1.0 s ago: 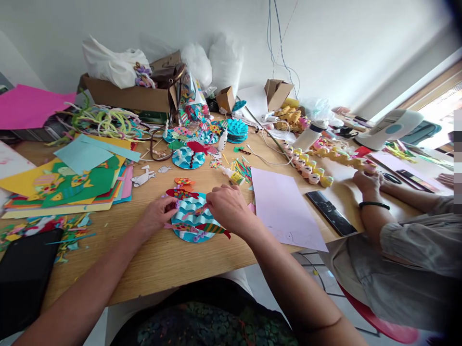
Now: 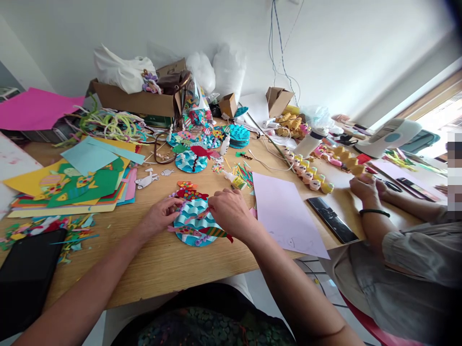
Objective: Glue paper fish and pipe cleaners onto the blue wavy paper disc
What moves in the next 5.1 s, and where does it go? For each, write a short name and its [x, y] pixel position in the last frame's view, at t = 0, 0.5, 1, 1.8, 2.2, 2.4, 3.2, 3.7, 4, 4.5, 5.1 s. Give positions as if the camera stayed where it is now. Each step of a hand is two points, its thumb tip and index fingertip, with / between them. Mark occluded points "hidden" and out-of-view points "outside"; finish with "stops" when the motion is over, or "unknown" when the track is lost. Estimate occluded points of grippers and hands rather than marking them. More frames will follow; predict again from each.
striped paper fish with red head and green tail: [191, 194] [194, 198] [200, 198] [203, 200] [205, 207] stops
left hand: [181, 213]/[184, 205] [186, 212]/[188, 200] [198, 199]/[198, 195] [184, 202]/[199, 202] [199, 220]/[195, 211] [200, 216]/[194, 212] [195, 206]/[191, 209] [196, 208]/[199, 202] [199, 207]/[199, 198] [196, 204]/[193, 206] [195, 204]/[191, 207]

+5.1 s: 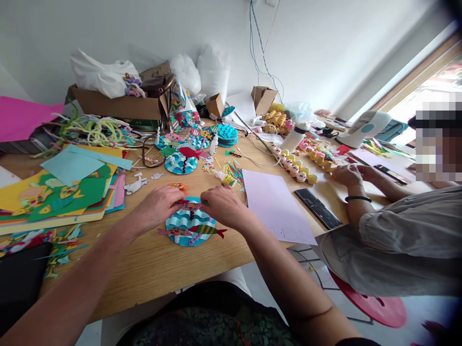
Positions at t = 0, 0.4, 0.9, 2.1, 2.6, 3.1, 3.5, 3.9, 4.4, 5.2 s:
striped paper fish with red head and green tail: [195, 206] [204, 204] [204, 204] [201, 209] stops
right hand: [200, 206]/[204, 206] [231, 190]/[229, 188] [227, 222]/[225, 219] [208, 218]/[210, 221] [209, 219]/[210, 220] [210, 220]/[212, 221] [209, 220]/[209, 219] [216, 219]/[216, 216] [233, 233]/[231, 232] [239, 242]/[236, 244]

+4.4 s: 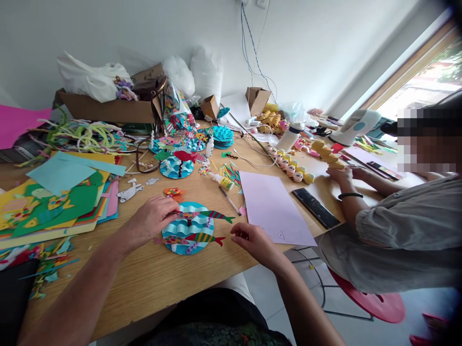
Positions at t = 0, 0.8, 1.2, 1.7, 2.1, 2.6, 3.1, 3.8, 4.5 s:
right hand: [232, 238]/[230, 238] [238, 248]/[236, 250] [233, 256]/[230, 260] [200, 267]/[192, 261] [197, 251]/[201, 252] [192, 249]/[194, 251] [194, 247]/[197, 248] [191, 250]/[192, 250] [201, 263]/[199, 257]

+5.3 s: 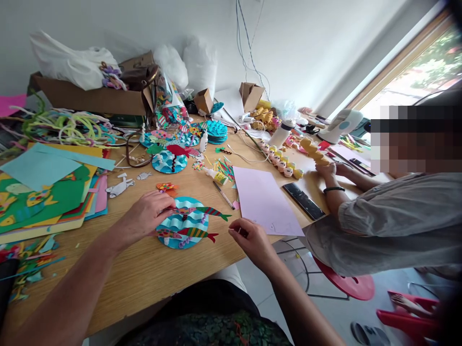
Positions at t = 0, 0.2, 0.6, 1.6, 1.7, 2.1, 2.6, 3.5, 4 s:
striped paper fish with red head and green tail: [198, 210] [197, 210] [196, 210] [183, 206] [183, 206] [183, 207] [183, 206] [199, 209] [199, 210]
right hand: [232, 230]/[230, 232] [231, 217]/[228, 216] [214, 203]/[212, 200] [183, 208]/[191, 210] [184, 207]/[191, 209] [184, 207]/[191, 208] [184, 206]/[190, 208] [220, 183]/[222, 176] [222, 179]/[224, 177]

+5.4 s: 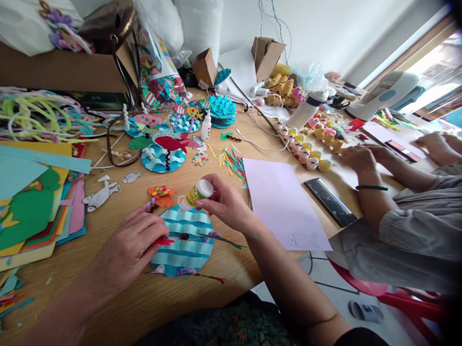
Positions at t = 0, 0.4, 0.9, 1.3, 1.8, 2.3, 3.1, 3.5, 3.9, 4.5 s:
small glue bottle with yellow label: [199, 192] [195, 192] [195, 193] [195, 195] [207, 198] [208, 204] [217, 195] [225, 188] [216, 198] [209, 202]
right hand: [193, 204]/[199, 188] [190, 203]/[192, 186] [189, 205]/[190, 190] [190, 205]/[191, 190] [212, 196]/[216, 187] [212, 207]/[216, 197] [225, 194]/[222, 192] [230, 200]/[224, 192] [223, 206]/[218, 194] [217, 207]/[211, 196]

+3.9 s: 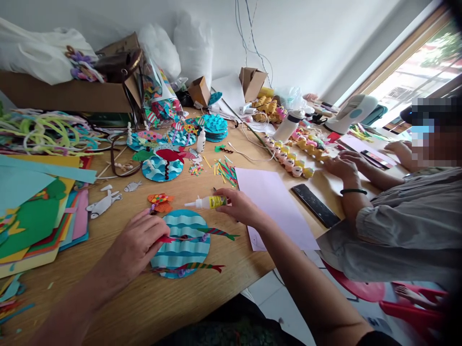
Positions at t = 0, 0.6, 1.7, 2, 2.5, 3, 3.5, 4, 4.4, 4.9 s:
small glue bottle with yellow label: [211, 202] [205, 206] [207, 210] [207, 209] [208, 210] [206, 209] [208, 207] [208, 204] [213, 195] [225, 173]
right hand: [217, 210]/[213, 198] [212, 211]/[206, 201] [215, 215]/[208, 206] [208, 215]/[206, 207] [208, 219]/[207, 208] [206, 212]/[206, 208] [208, 214]/[205, 204] [208, 209]/[207, 200] [215, 197]/[212, 195] [219, 184]/[222, 175]

